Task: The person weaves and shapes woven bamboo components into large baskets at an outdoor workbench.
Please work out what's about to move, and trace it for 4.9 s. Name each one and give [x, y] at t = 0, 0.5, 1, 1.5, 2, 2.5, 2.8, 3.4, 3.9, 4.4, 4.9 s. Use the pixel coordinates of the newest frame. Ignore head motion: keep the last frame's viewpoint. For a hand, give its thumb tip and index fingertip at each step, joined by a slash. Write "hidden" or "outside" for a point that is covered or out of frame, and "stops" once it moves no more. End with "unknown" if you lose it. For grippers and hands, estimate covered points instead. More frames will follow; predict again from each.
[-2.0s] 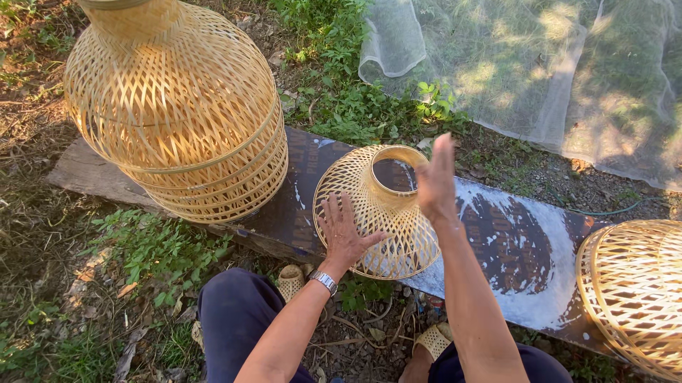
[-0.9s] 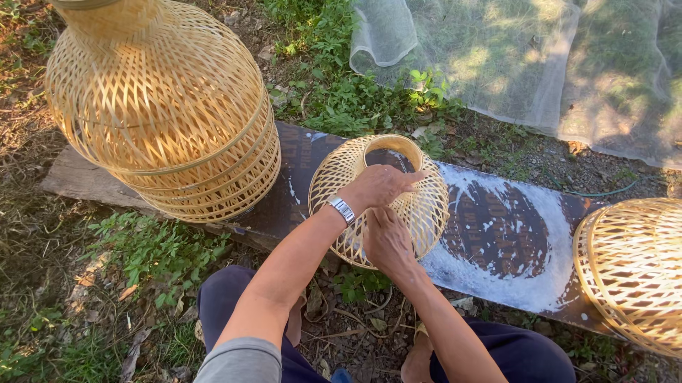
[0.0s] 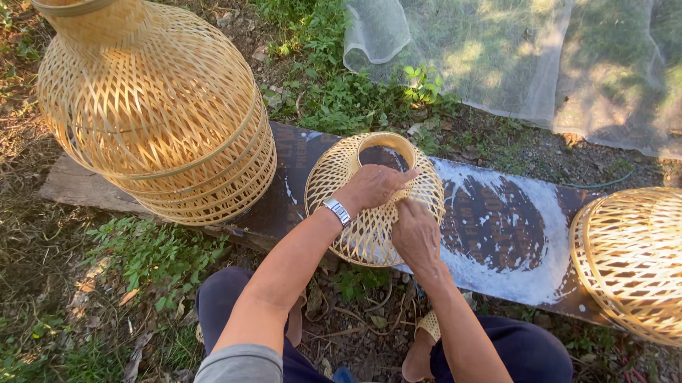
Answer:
woven bamboo lampshade: [375, 198] [374, 196] [377, 193] [386, 190] [390, 208] [386, 220] [383, 220] [372, 216] [367, 212] [393, 205] [403, 199]
left hand: [401, 186]/[419, 168] [398, 184]/[417, 168] [396, 180]/[418, 163] [379, 149]/[393, 122] [396, 144]/[411, 120] [414, 147]/[420, 133] [412, 147]/[419, 133] [400, 146]/[405, 134] [400, 147]/[404, 136] [386, 144]/[393, 132] [400, 131]/[391, 126]
right hand: [401, 222]/[397, 206] [399, 228]/[394, 214] [428, 224]/[433, 213] [464, 234]/[469, 219] [408, 265]/[429, 236] [395, 278]/[419, 252] [394, 278]/[416, 260] [376, 278]/[395, 247] [371, 271]/[390, 248] [482, 255]/[467, 236] [452, 278]/[457, 274]

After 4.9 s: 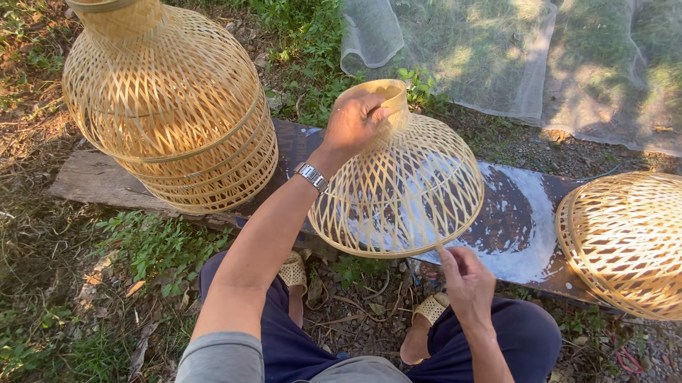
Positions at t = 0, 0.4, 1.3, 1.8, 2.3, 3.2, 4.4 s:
woven bamboo lampshade: [394, 176] [384, 181] [398, 178] [405, 179] [394, 171] [384, 193] [397, 177]
left hand: [390, 111]/[382, 108] [408, 117]/[399, 117] [388, 113]/[385, 112] [380, 114]/[374, 114] [377, 112]/[369, 114] [379, 129]/[375, 128] [348, 111]/[350, 110]
right hand: [442, 250]/[446, 248] [394, 239]/[415, 217] [479, 226]/[472, 210] [439, 250]/[440, 236] [446, 241]/[468, 221] [412, 237]/[431, 219] [476, 229]/[462, 221]

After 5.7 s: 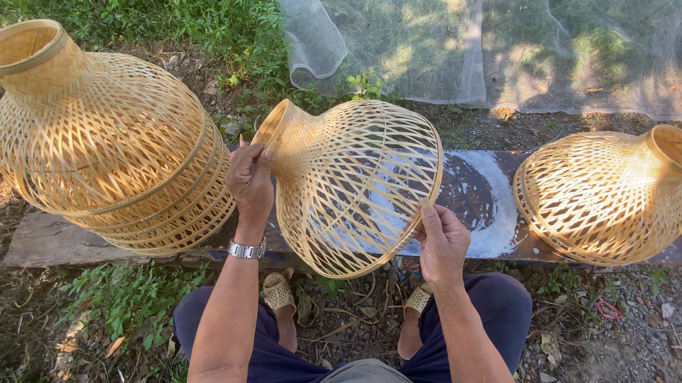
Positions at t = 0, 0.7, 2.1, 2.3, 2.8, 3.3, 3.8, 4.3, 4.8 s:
woven bamboo lampshade: [354, 183] [346, 192] [326, 163] [325, 162] [323, 160] [322, 162] [322, 163] [330, 162] [341, 154]
left hand: [272, 150]/[269, 148] [263, 155]/[268, 151] [236, 167]/[249, 162] [229, 169]/[248, 163] [232, 171]/[251, 162] [229, 172]/[253, 162] [227, 174]/[256, 162] [222, 174]/[253, 160] [251, 155]/[260, 155]
right hand: [430, 210]/[420, 208] [406, 203]/[389, 194] [418, 195]/[404, 195] [418, 203]/[405, 199] [423, 202]/[412, 202] [427, 200]/[417, 200] [430, 201]/[421, 202] [437, 204]/[419, 204] [424, 206]/[414, 200]

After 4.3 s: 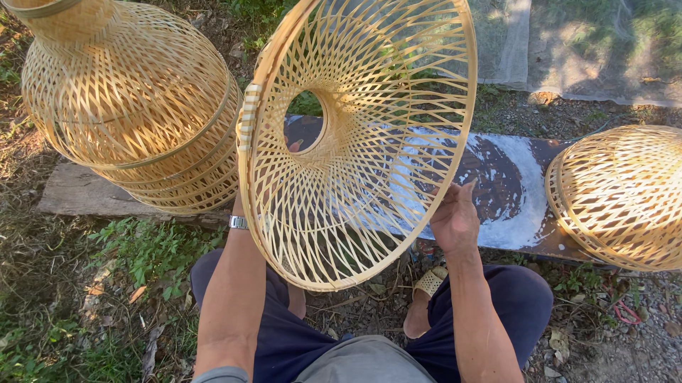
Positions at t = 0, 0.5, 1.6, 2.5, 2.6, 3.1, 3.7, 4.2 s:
woven bamboo lampshade: [355, 136] [367, 129] [378, 118] [375, 120] [375, 120] [384, 136] [392, 149] [389, 132]
left hand: [244, 142]/[275, 129] [274, 124]/[284, 124] [292, 119]/[293, 120] [292, 125]/[293, 125] [291, 126]/[292, 126] [299, 118]/[301, 119] [310, 118]/[310, 118] [299, 118]/[303, 121]
right hand: [464, 188]/[445, 187] [448, 189]/[438, 183] [417, 223]/[424, 216] [423, 203]/[431, 201] [423, 202]/[432, 200] [430, 225]/[418, 215] [416, 241]/[402, 223] [431, 202]/[435, 190]

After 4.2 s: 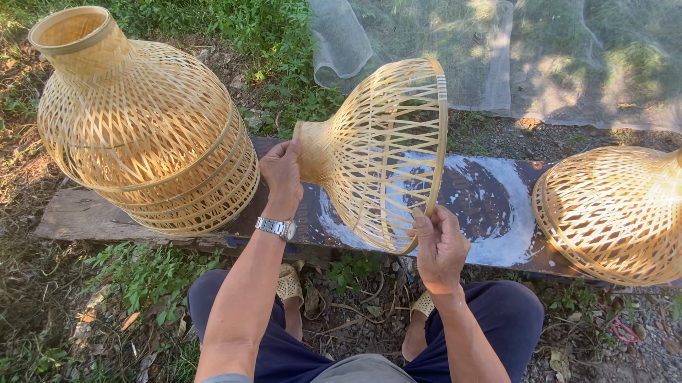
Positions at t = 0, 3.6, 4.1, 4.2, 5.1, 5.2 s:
woven bamboo lampshade: [380, 152] [143, 102] [131, 93] stops
woven bamboo lampshade: [620, 214] [620, 214] [614, 157] [623, 164] [632, 164] [636, 147]
left hand: [296, 140]/[300, 143] [134, 45]/[111, 8] [323, 182]/[323, 164] [329, 181]/[326, 167] stops
right hand: [421, 217]/[425, 205] [461, 233]/[462, 224] [625, 165]/[671, 147] [660, 162]/outside [671, 158]/outside [670, 142]/outside

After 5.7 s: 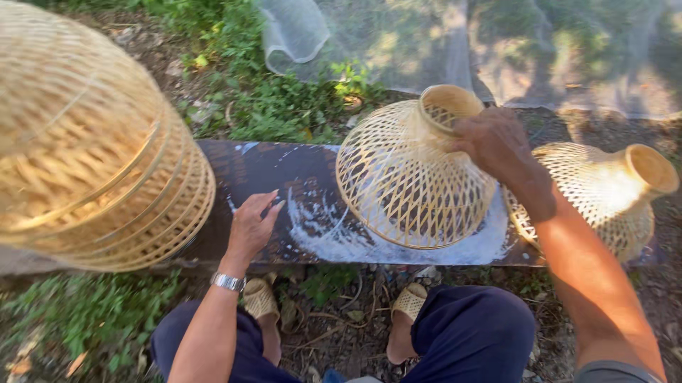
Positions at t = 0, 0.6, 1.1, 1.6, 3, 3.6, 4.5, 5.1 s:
woven bamboo lampshade: [421, 168] [335, 194] [344, 187] [348, 182] [346, 184] [345, 183] [338, 183] [336, 185]
left hand: [279, 207]/[275, 191] [299, 198]/[292, 178] [360, 168]/[356, 160] [360, 159]/[352, 162] [352, 161]/[356, 159] [355, 158]/[360, 152] [347, 160]/[345, 156] [345, 162]/[344, 160]
right hand: [449, 150]/[461, 139] [370, 191]/[369, 171] [369, 243]/[367, 228] [362, 239]/[358, 216] [388, 225]/[389, 215] [382, 228]/[372, 210] [362, 240]/[356, 217] [361, 232]/[354, 215]

